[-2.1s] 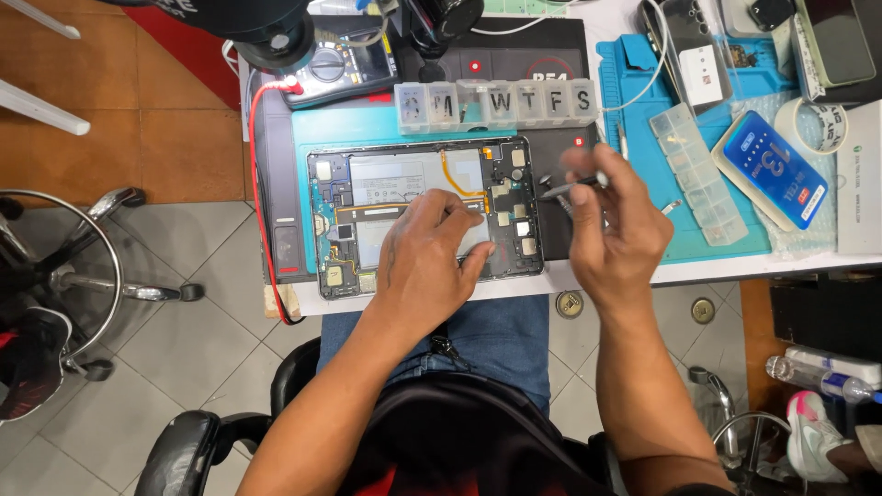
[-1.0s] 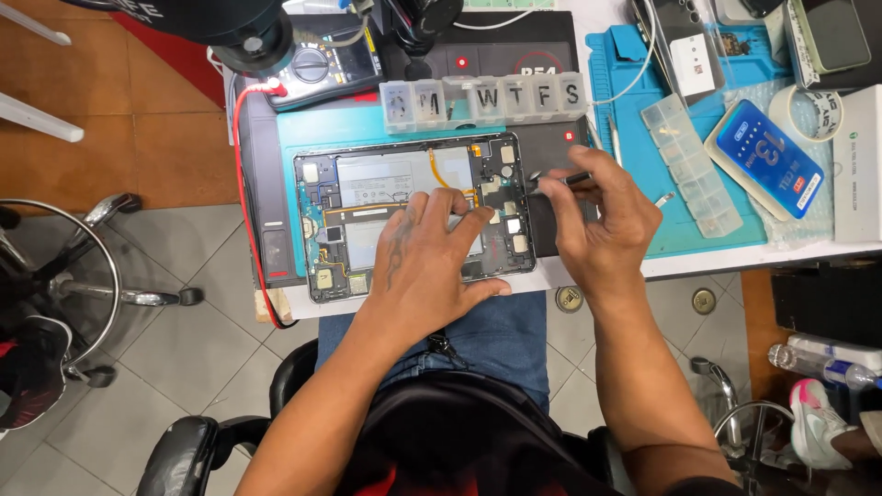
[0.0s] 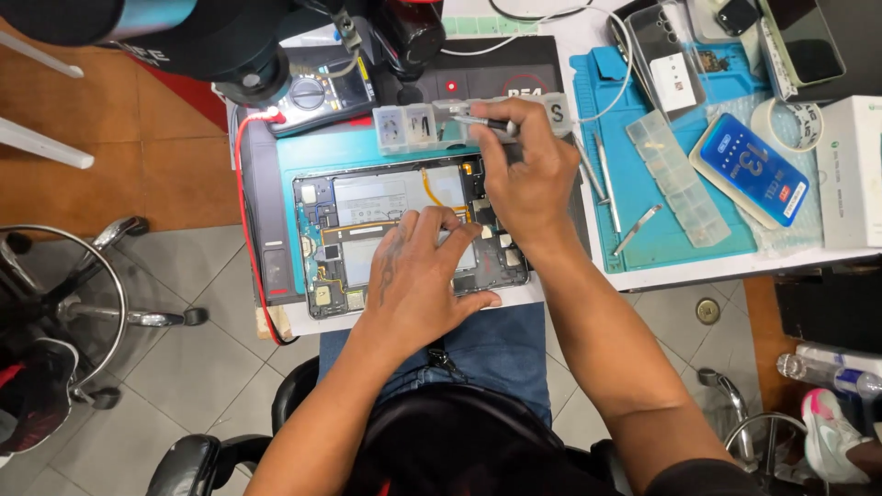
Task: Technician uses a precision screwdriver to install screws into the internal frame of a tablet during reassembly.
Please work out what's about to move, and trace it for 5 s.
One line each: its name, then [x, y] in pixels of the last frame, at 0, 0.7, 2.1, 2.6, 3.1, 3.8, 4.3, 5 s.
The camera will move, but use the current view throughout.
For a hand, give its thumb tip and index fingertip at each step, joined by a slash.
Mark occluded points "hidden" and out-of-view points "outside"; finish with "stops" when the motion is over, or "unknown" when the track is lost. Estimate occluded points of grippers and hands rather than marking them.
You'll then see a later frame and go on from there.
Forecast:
silver precision screwdriver with black grip: [487, 123] [522, 146] [527, 232] [526, 233] [525, 233] [523, 234] [589, 216] [561, 209]
left hand: [495, 303]/[476, 226] [490, 276]/[466, 221] [459, 236]/[461, 231] [458, 236]/[461, 233] stops
right hand: [477, 121]/[487, 112] [509, 145]/[537, 137] [526, 233]/[565, 213] [527, 233]/[566, 214] [529, 234]/[565, 216] [525, 233]/[562, 217] [591, 218]/[651, 190] [565, 212]/[601, 173]

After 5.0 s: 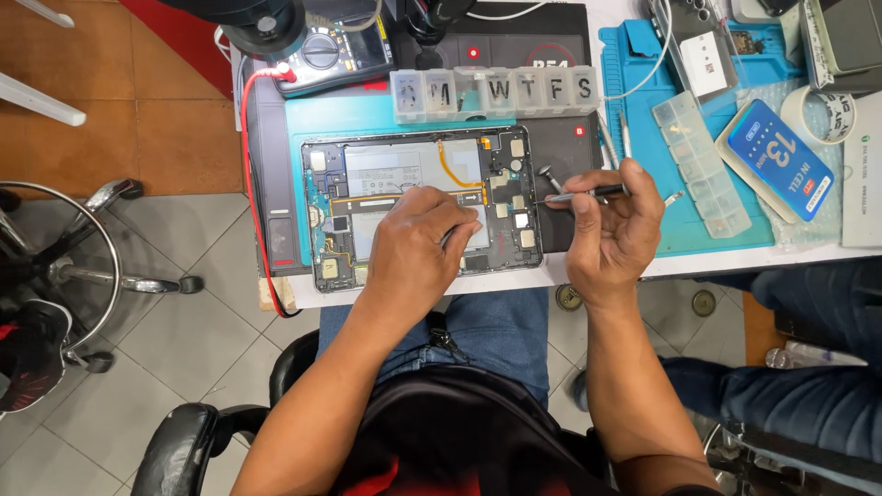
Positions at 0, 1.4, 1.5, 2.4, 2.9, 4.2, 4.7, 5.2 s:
silver precision screwdriver with black grip: [584, 193] [577, 190] [570, 186] [580, 204] [532, 230] [570, 230] [593, 242] [575, 240]
right hand: [588, 197]/[632, 157] [555, 183]/[596, 163] [558, 186]/[585, 153] [564, 204]/[625, 169] [518, 235]/[569, 208] [563, 236]/[627, 212] [583, 245]/[633, 218] [563, 241]/[595, 213]

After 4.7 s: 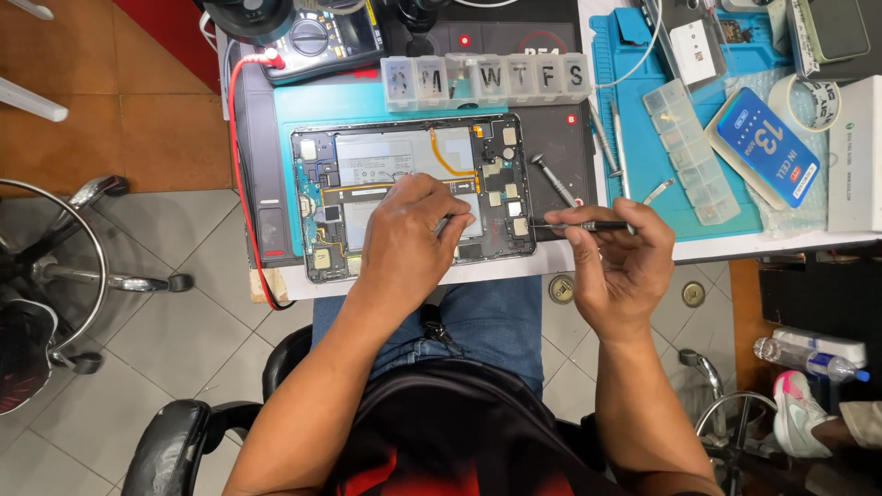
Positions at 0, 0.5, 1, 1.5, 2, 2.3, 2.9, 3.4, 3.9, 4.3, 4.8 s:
silver precision screwdriver with black grip: [584, 226] [567, 224] [569, 218] [570, 218] [563, 218] [566, 226] [526, 215] [532, 214] stops
right hand: [575, 230]/[624, 201] [555, 226]/[586, 196] [545, 214]/[581, 187] [553, 216]/[585, 185] [545, 213]/[573, 185] [557, 233]/[631, 197] [514, 220]/[566, 191] [521, 218]/[573, 191] [527, 218]/[580, 189] stops

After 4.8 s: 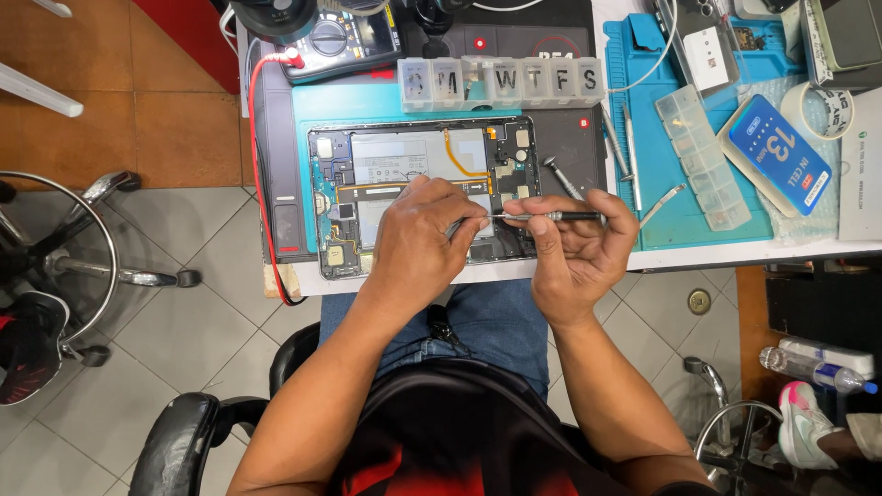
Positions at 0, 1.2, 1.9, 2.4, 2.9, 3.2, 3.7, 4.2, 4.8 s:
silver precision screwdriver with black grip: [549, 216] [601, 252] [585, 250] [578, 252] [590, 254] [587, 253] [585, 254] [551, 227] [543, 225]
right hand: [541, 218]/[595, 193] [589, 254]/[635, 229] [555, 253]/[591, 226] [564, 252]/[589, 236] [560, 244]/[602, 226] [564, 245]/[606, 228] [565, 246]/[601, 230] [554, 232]/[609, 194] [541, 228]/[582, 202]

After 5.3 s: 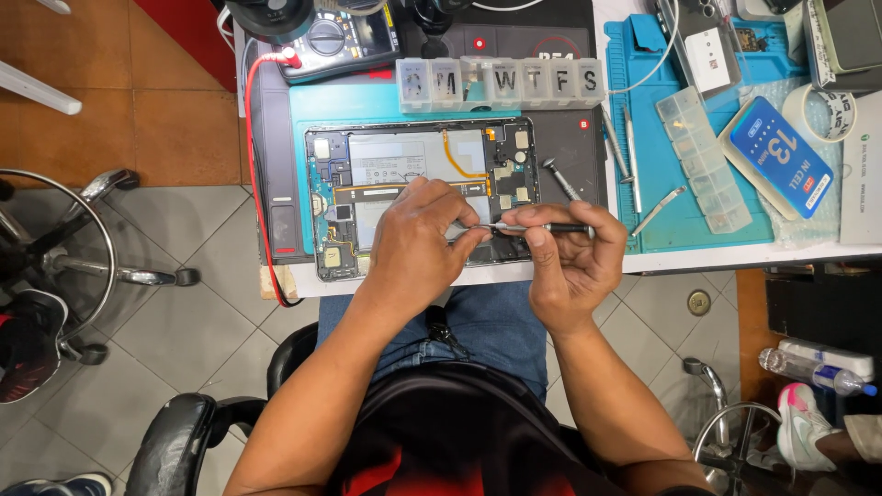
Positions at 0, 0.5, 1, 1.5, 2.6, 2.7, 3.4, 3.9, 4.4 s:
silver precision screwdriver with black grip: [542, 227] [575, 198] [559, 195] [545, 196] [560, 194] [556, 193] [598, 115] [505, 89] [572, 152]
left hand: [479, 229]/[471, 226] [478, 231]/[472, 219] [481, 231]/[475, 220] [480, 231]/[472, 219] [487, 229]/[477, 217] [485, 226]/[477, 216] [487, 230]/[476, 219] [487, 229]/[476, 220] [474, 205]/[467, 186]
right hand: [539, 230]/[577, 205] [574, 200]/[617, 169] [550, 194]/[581, 160] [543, 200]/[558, 166] [531, 186]/[561, 159] [528, 190]/[558, 158] [575, 117]/[635, 81] [499, 90]/[512, 85] [570, 152]/[615, 134]

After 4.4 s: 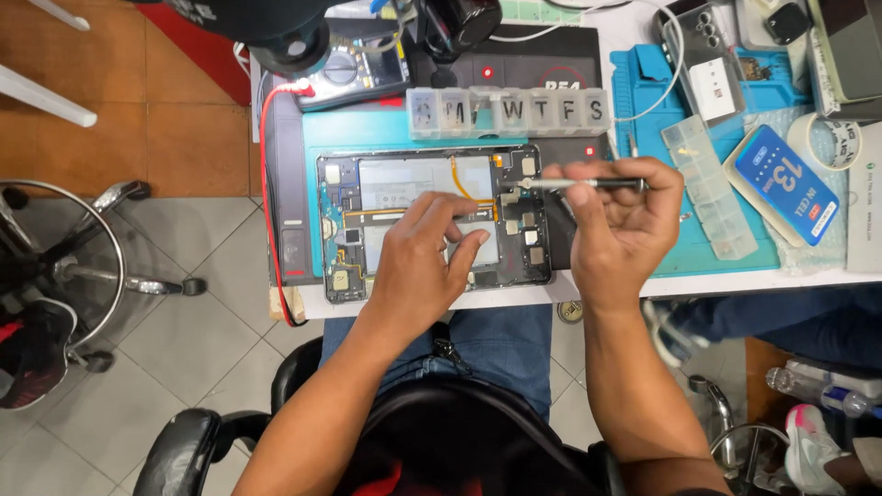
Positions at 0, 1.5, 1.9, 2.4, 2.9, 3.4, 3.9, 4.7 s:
silver precision screwdriver with black grip: [579, 183] [559, 227] [560, 229] [632, 234] [719, 287] [707, 281] [651, 238] [602, 248]
left hand: [481, 232]/[475, 214] [485, 230]/[492, 216] [486, 231]/[495, 219] [490, 234]/[498, 232] [550, 228]/[552, 250] [552, 208]/[572, 219] [479, 215]/[490, 209] [504, 245]/[510, 237]
right hand: [577, 184]/[622, 167] [559, 228]/[603, 213] [562, 227]/[603, 213] [637, 235]/[690, 224] [727, 291]/[776, 294] [709, 282]/[757, 284] [652, 238]/[688, 236] [606, 249]/[656, 237]

